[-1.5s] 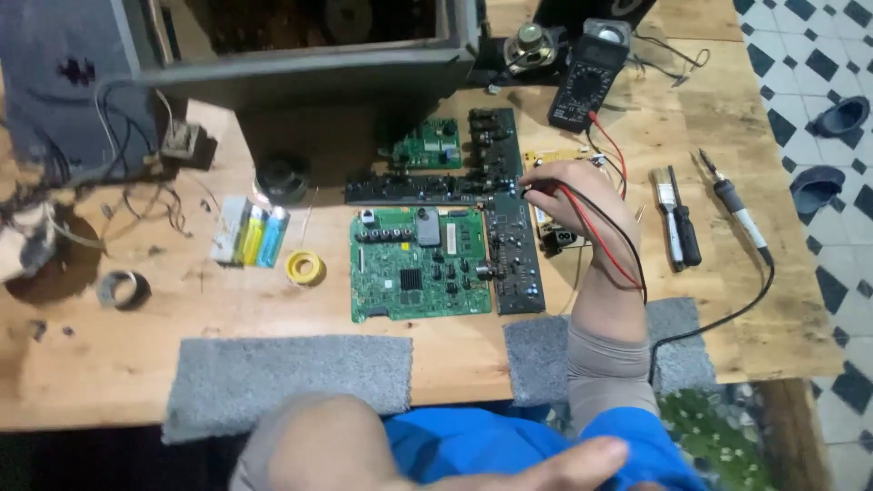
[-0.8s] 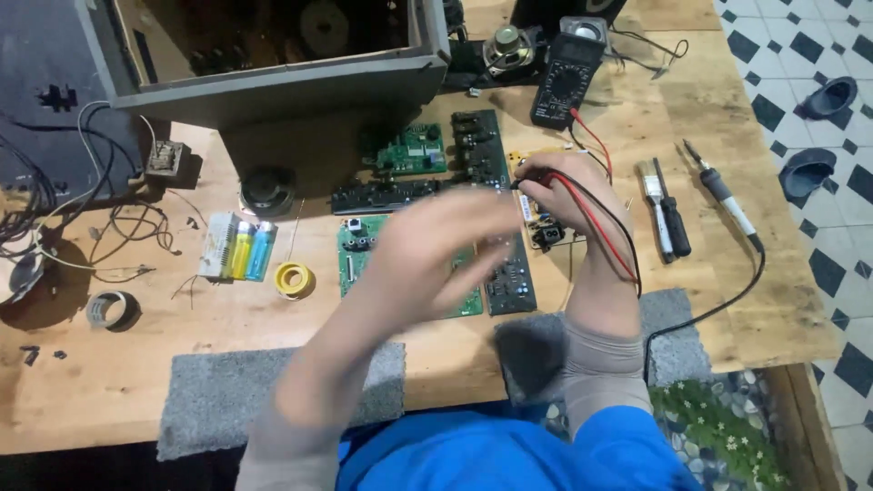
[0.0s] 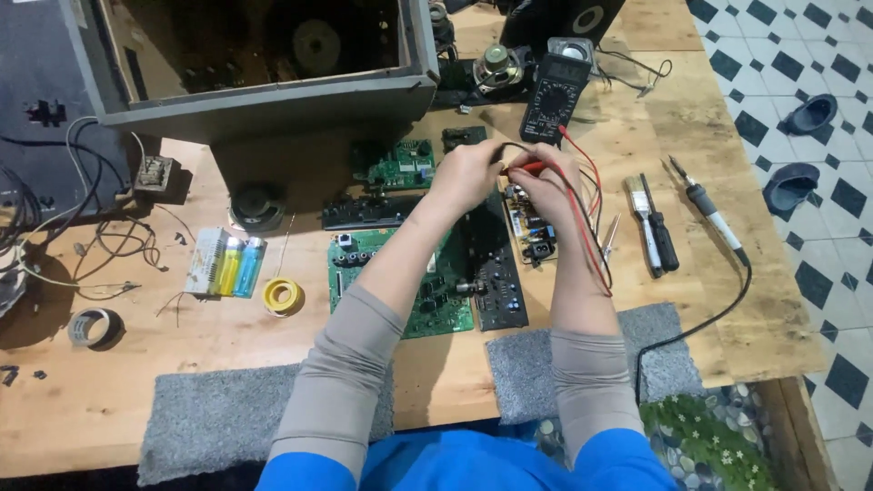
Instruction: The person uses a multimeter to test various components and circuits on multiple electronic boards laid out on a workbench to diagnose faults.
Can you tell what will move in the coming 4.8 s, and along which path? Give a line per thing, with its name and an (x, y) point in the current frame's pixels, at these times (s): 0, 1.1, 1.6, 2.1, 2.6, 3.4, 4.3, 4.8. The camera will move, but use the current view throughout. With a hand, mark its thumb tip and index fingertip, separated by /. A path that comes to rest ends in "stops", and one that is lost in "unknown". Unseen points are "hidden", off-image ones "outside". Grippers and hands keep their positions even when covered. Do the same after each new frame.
red multimeter probe with lead: (529, 166) (510, 171) (507, 172) (509, 170) (505, 176) (507, 177) (516, 177) (517, 177)
black multimeter probe with lead: (498, 153) (483, 157) (481, 158) (477, 183) (477, 186) (480, 187) (488, 186) (493, 190)
left hand: (498, 165)/(503, 150) (481, 162)/(482, 161) (487, 163)/(488, 156) (475, 179)/(479, 166) (470, 178)/(474, 170) (471, 181)/(476, 173) (488, 188)/(493, 181) (490, 192)/(495, 185)
right hand: (509, 172)/(512, 164) (490, 174)/(485, 164) (493, 177)/(485, 168) (495, 175)/(496, 168) (489, 186)/(486, 177) (492, 186)/(489, 179) (500, 189)/(497, 183) (503, 191)/(499, 185)

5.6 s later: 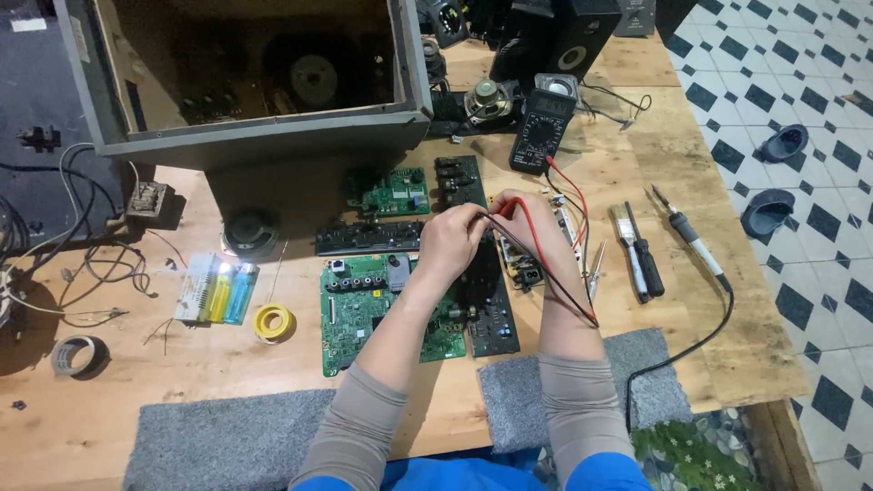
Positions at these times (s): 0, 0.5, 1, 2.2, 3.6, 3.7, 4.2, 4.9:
red multimeter probe with lead: (507, 206) (508, 209) (511, 220) (522, 266) (514, 276) (517, 273) (520, 271) (533, 268)
black multimeter probe with lead: (484, 215) (485, 219) (489, 224) (482, 267) (488, 275) (487, 272) (490, 279) (492, 278)
left hand: (484, 219)/(487, 214) (485, 222)/(488, 216) (494, 230)/(488, 228) (472, 257)/(475, 253) (489, 272)/(489, 269) (487, 271)/(488, 268) (495, 274)/(494, 270) (487, 270)/(489, 266)
right hand: (490, 221)/(489, 215) (490, 228)/(489, 217) (494, 233)/(493, 228) (500, 263)/(501, 259) (496, 270)/(493, 268) (497, 270)/(493, 269) (503, 270)/(499, 269) (511, 266)/(506, 261)

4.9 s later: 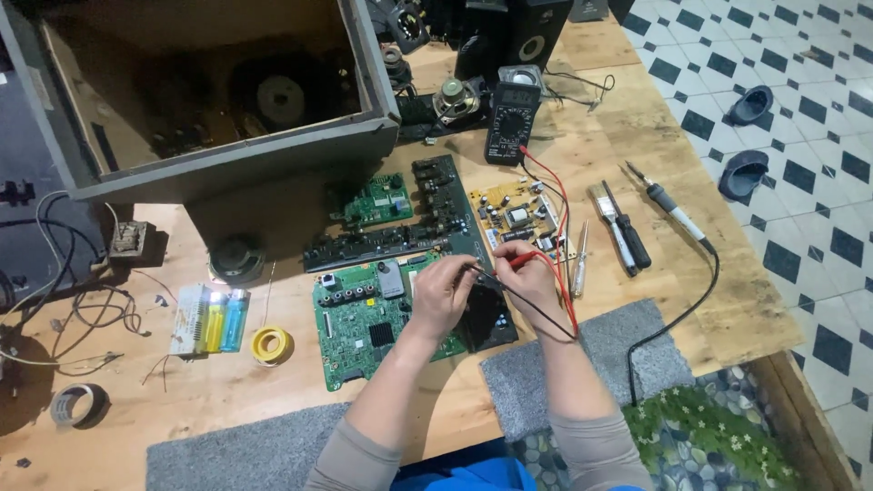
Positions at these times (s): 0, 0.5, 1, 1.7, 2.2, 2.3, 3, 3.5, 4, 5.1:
red multimeter probe with lead: (521, 259) (507, 265) (507, 266) (515, 270) (502, 280) (502, 280) (506, 281) (510, 282) (504, 283) (500, 282)
black multimeter probe with lead: (482, 274) (481, 272) (470, 268) (471, 280) (467, 290) (467, 289) (473, 296) (464, 298) stops
left hand: (476, 267)/(478, 263) (480, 269)/(483, 264) (477, 269)/(477, 266) (470, 282)/(470, 275) (464, 282)/(462, 275) (465, 282)/(463, 275) (468, 284)/(466, 278) (462, 286)/(463, 280) stops
right hand: (499, 260)/(494, 256) (488, 264)/(482, 259) (480, 265)/(476, 261) (484, 276)/(490, 269) (478, 278)/(479, 276) (478, 277)/(479, 275) (487, 281)/(486, 276) (491, 279)/(488, 274) (482, 282)/(480, 275) (481, 281)/(477, 277)

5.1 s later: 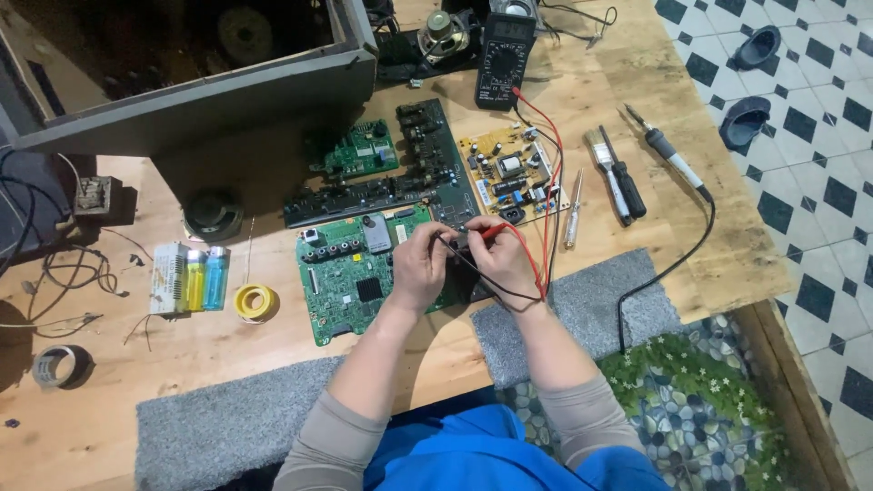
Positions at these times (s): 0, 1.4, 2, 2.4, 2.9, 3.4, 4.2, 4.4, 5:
red multimeter probe with lead: (491, 232) (487, 232) (490, 233) (488, 235) (505, 258) (504, 277) (498, 279) stops
black multimeter probe with lead: (452, 247) (456, 243) (454, 249) (458, 246) (484, 302) (476, 298) stops
left hand: (447, 233)/(453, 233) (448, 235)/(456, 235) (444, 235)/(448, 237) (446, 235)/(452, 235) (481, 311)/(483, 299) (475, 299)/(484, 302) (475, 304)/(484, 307) stops
right hand: (471, 232)/(467, 227) (469, 233)/(464, 228) (473, 237)/(466, 233) (469, 237)/(463, 233) (476, 254)/(479, 253) (480, 266)/(482, 270) (474, 269)/(476, 273) stops

